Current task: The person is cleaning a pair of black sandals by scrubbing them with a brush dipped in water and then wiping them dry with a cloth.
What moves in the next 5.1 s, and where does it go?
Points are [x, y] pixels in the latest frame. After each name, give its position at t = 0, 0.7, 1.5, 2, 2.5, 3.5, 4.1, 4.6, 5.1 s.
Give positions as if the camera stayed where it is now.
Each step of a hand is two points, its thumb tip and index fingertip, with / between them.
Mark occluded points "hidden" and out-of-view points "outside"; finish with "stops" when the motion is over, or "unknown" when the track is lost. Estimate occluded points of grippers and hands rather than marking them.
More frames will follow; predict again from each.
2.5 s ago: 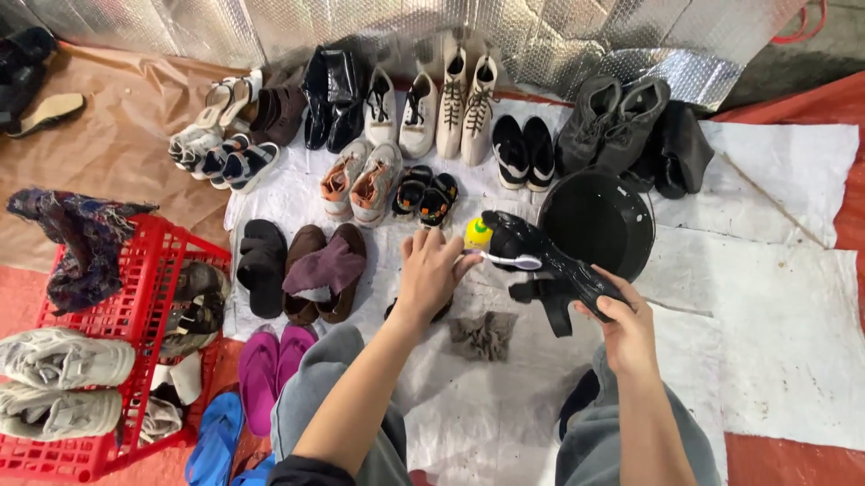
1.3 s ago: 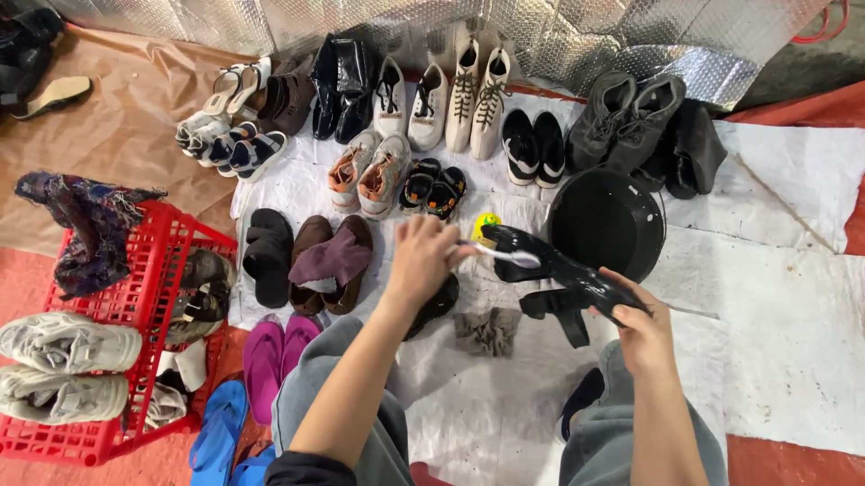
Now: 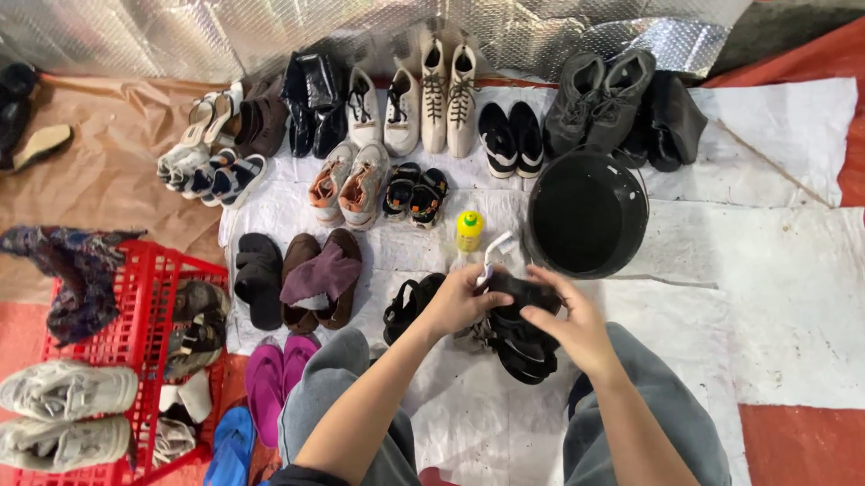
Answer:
black strapped sandal: [522, 321] [729, 326] [746, 332] [740, 334] [631, 299] [518, 318] [493, 312] [530, 299] [525, 293]
white and purple toothbrush: [488, 259] [516, 253] [533, 252] [533, 253] [437, 239] [490, 283] [492, 280] [463, 262] [475, 265]
left hand: [514, 303]/[507, 277] [484, 287]/[496, 261] [518, 264]/[518, 245] [512, 266]/[513, 242] [434, 255]/[422, 268] [478, 284]/[445, 281] [480, 278]/[451, 288] [451, 262]/[428, 281] [463, 267]/[441, 288]
right hand: [517, 316]/[528, 270] [777, 330]/[787, 324] [792, 343]/[805, 335] [793, 345]/[799, 343] [659, 281]/[674, 270] [523, 302]/[524, 275] [507, 303]/[511, 280] [570, 287]/[574, 262] [569, 289]/[578, 270]

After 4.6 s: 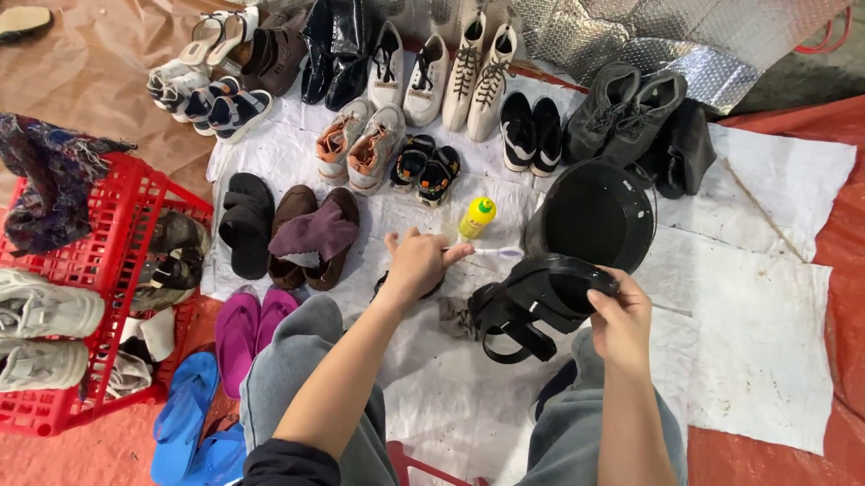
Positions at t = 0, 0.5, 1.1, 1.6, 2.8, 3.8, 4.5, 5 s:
black strapped sandal: [543, 300] [544, 294] [522, 298] [567, 280] [564, 283] [513, 272] [534, 249] [539, 248]
white and purple toothbrush: [482, 251] [496, 256] [500, 265] [482, 247] [500, 260] [415, 196] [550, 301] [472, 221]
left hand: [472, 249]/[442, 262] [485, 256]/[455, 272] [490, 265]/[459, 267] [472, 247]/[435, 254] [489, 260]/[457, 273] [459, 228]/[439, 239] [526, 305]/[500, 315] [459, 238]/[455, 256]
right hand: [586, 295]/[594, 272] [590, 299]/[602, 282] [561, 299]/[573, 282] [622, 302]/[636, 291] [620, 303]/[636, 289] [549, 318]/[561, 271] [553, 292]/[567, 257] [564, 296]/[581, 257]

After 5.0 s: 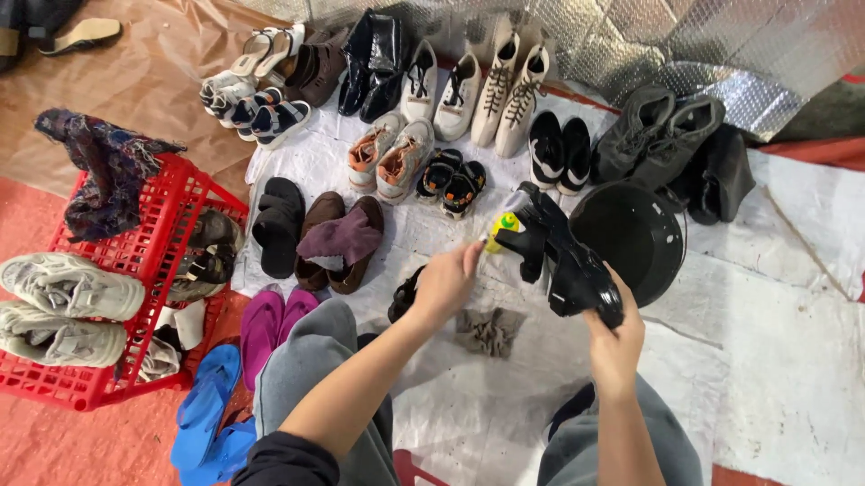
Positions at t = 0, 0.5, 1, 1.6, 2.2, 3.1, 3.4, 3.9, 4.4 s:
black strapped sandal: [561, 257] [560, 258] [557, 255] [560, 260] [523, 287] [547, 310] [541, 311] [563, 315] [553, 315]
white and purple toothbrush: [495, 228] [534, 257] [535, 260] [450, 190] [468, 194] [533, 293] [526, 290] [483, 236] [515, 260]
left hand: [481, 244]/[476, 262] [515, 270]/[493, 285] [516, 279]/[495, 292] [454, 215]/[464, 223] [498, 252]/[488, 222] [513, 289]/[474, 288] [507, 286]/[467, 286] [463, 241]/[428, 259] [493, 263]/[462, 272]
right hand: [583, 307]/[603, 268] [575, 304]/[596, 269] [574, 303]/[593, 268] [577, 307]/[601, 271] [581, 349]/[558, 296] [551, 337]/[563, 280] [543, 338]/[548, 287] [568, 348]/[564, 333] [559, 346]/[563, 284]

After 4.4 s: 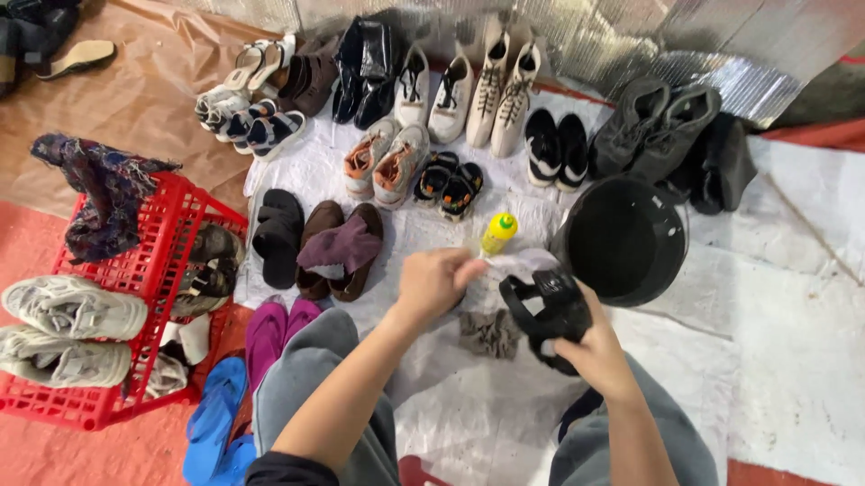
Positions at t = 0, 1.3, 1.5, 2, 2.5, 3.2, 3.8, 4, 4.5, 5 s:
black strapped sandal: [551, 316] [568, 332] [587, 335] [565, 345] [581, 342] [613, 325] [764, 362] [755, 376] [762, 372] [753, 373]
white and purple toothbrush: [511, 262] [522, 284] [509, 267] [534, 277] [534, 280] [532, 311] [507, 280] [538, 263] [553, 250] [544, 255]
left hand: [488, 265]/[458, 275] [504, 279]/[469, 283] [493, 270]/[460, 283] [516, 277]/[485, 292] [512, 277]/[473, 287] [507, 304]/[469, 298] [473, 300]/[477, 288] [503, 273]/[506, 266] [534, 254]/[533, 253] [526, 252]/[524, 258]
right hand: [558, 346]/[560, 284] [565, 369]/[565, 337] [564, 365]/[562, 328] [575, 378]/[577, 332] [570, 350]/[572, 295] [622, 305]/[630, 274] [795, 379]/[832, 393] [782, 394]/[832, 405] [789, 392]/[829, 400] [772, 388]/[835, 403]

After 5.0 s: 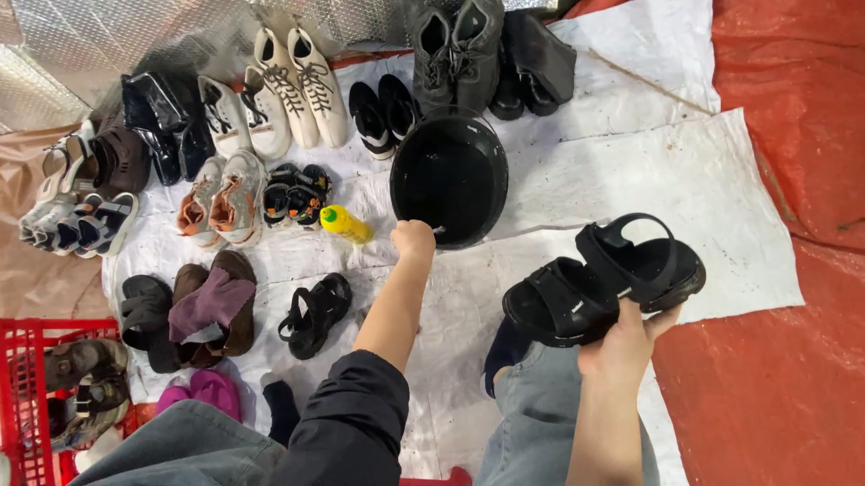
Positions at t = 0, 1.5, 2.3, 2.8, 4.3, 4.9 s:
black strapped sandal: [603, 286] [486, 244] [458, 230] [453, 235] [620, 256] [619, 263]
white and purple toothbrush: [435, 229] [360, 297] [368, 305] [347, 286] [391, 264] [432, 212]
left hand: [416, 235]/[417, 242] [336, 303]/[332, 298] [341, 306]/[334, 308] [324, 290]/[315, 294] [365, 298]/[371, 276] [415, 224]/[411, 222]
right hand: [619, 296]/[679, 286] [489, 251]/[512, 243] [468, 241]/[483, 235] [461, 247]/[480, 232] [637, 271]/[626, 252] [647, 272]/[634, 262]

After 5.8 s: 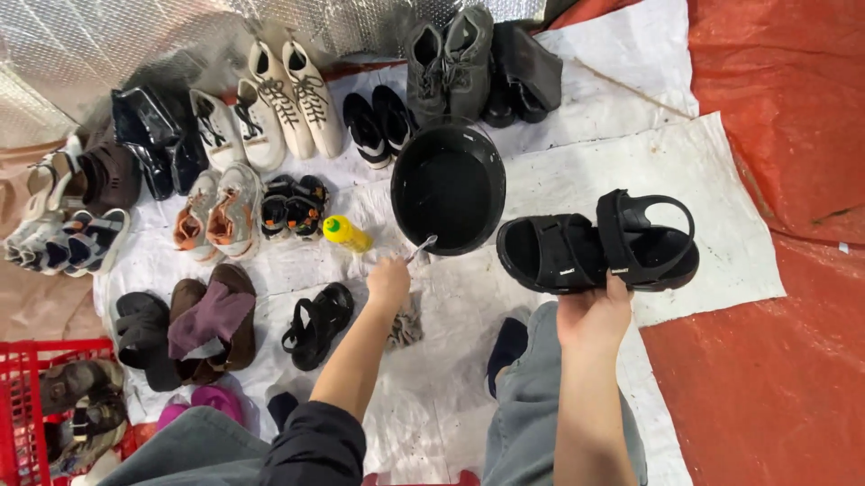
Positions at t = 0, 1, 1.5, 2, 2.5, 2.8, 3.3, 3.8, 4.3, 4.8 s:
black strapped sandal: [597, 248] [490, 240] [419, 264] [438, 249] [424, 261] [468, 233] [461, 239] [413, 265] [368, 328] [387, 249]
white and purple toothbrush: [418, 251] [356, 302] [334, 298] [343, 288] [327, 290] [380, 297] [373, 294] [306, 277] [247, 249] [316, 280]
left hand: [396, 269]/[396, 264] [330, 330]/[341, 327] [330, 303]/[319, 314] [333, 304]/[323, 314] [342, 297]/[331, 306] [357, 318]/[352, 320] [350, 314]/[348, 314] [328, 294]/[330, 304] [284, 300]/[286, 284] [320, 309]/[332, 304]
right hand: [618, 263]/[618, 253] [495, 248]/[519, 239] [425, 261]/[448, 246] [445, 256]/[464, 246] [436, 262]/[448, 252] [491, 244]/[495, 237] [488, 250]/[489, 244] [436, 281]/[446, 275] [452, 294]/[414, 321] [418, 273]/[403, 262]

